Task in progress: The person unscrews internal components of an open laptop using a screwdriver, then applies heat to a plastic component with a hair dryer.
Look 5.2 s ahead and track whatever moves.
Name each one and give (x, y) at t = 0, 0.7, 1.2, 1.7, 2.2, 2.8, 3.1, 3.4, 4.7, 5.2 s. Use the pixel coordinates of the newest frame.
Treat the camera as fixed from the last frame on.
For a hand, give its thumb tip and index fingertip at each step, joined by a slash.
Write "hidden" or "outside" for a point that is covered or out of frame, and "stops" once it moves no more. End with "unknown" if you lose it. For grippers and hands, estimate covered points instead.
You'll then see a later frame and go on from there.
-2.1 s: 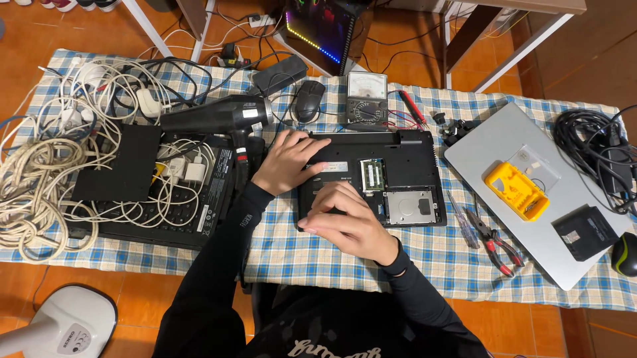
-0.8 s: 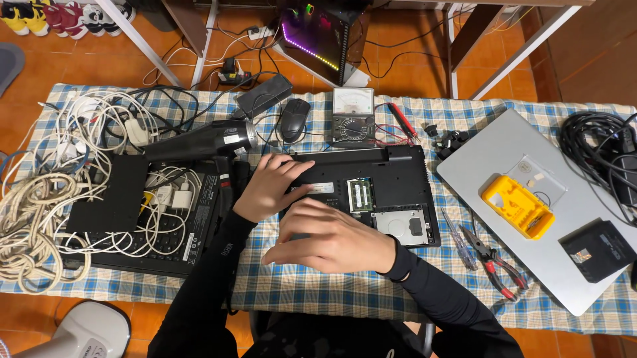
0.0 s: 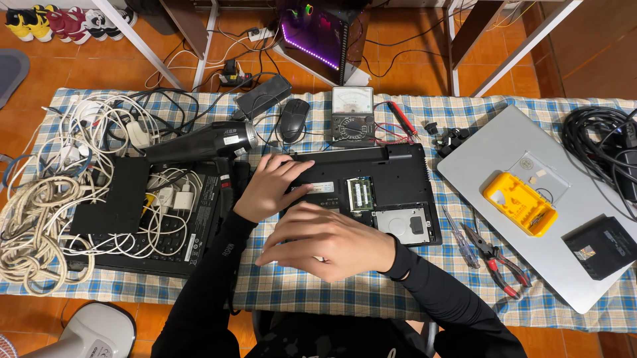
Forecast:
right hand: (284, 267)/(264, 264) (286, 259)/(264, 262) (284, 266)/(265, 264) (286, 261)/(268, 261) (294, 255)/(266, 264) (285, 268)/(265, 263) (286, 259)/(264, 252) (288, 260)/(267, 261) (289, 249)/(270, 244) (290, 234)/(278, 220)

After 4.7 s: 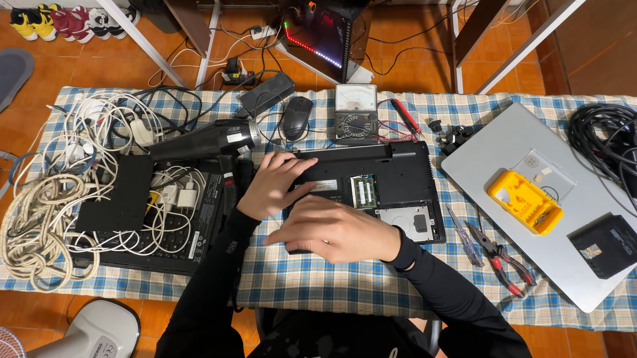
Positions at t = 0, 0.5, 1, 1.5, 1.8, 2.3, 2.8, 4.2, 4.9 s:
right hand: (293, 247)/(273, 243) (294, 232)/(281, 218) (293, 240)/(281, 229) (296, 234)/(279, 226) (292, 243)/(279, 233) (295, 237)/(279, 229) (296, 246)/(279, 234) (299, 239)/(282, 229) (297, 247)/(283, 234)

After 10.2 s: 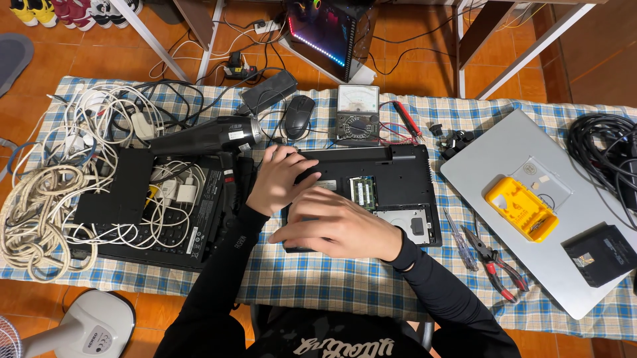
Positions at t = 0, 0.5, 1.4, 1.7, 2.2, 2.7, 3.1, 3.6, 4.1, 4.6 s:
left hand: (318, 177)/(315, 162) (319, 178)/(315, 163) (319, 178)/(315, 162) (319, 177)/(315, 162) (319, 177)/(315, 162) (322, 183)/(315, 157) (322, 184)/(306, 149) stops

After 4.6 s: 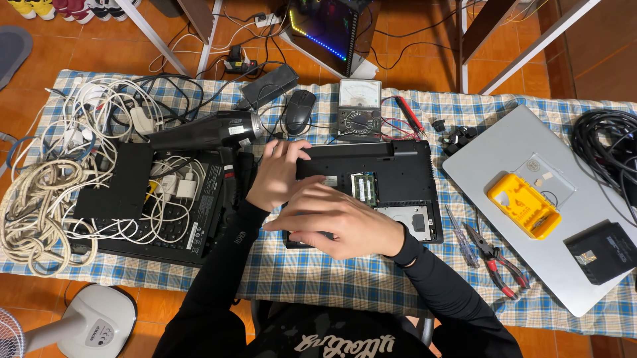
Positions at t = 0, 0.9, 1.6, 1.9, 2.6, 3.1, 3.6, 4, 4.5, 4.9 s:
right hand: (294, 242)/(276, 231) (289, 242)/(267, 229) (288, 245)/(267, 231) (290, 246)/(269, 227) (292, 240)/(267, 231) (295, 240)/(265, 238) (286, 252)/(267, 242) (286, 259)/(265, 248) (287, 257)/(267, 248) (295, 240)/(266, 247)

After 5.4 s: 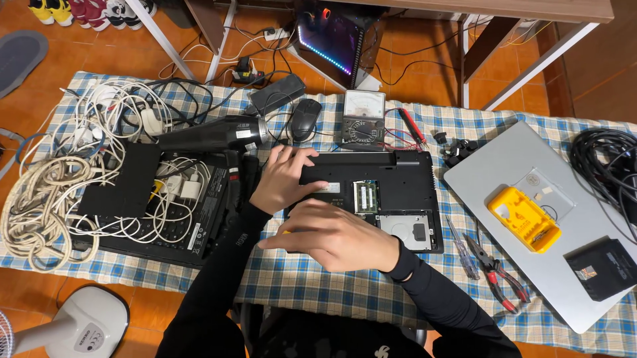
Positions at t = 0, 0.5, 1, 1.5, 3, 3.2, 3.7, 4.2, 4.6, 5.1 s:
small yellow and red screwdriver: (286, 234) (288, 222) (289, 224) (294, 215) stops
right hand: (302, 243)/(269, 246) (310, 233)/(269, 231) (292, 234)/(274, 220) (291, 225)/(280, 208) (296, 225)/(282, 210) stops

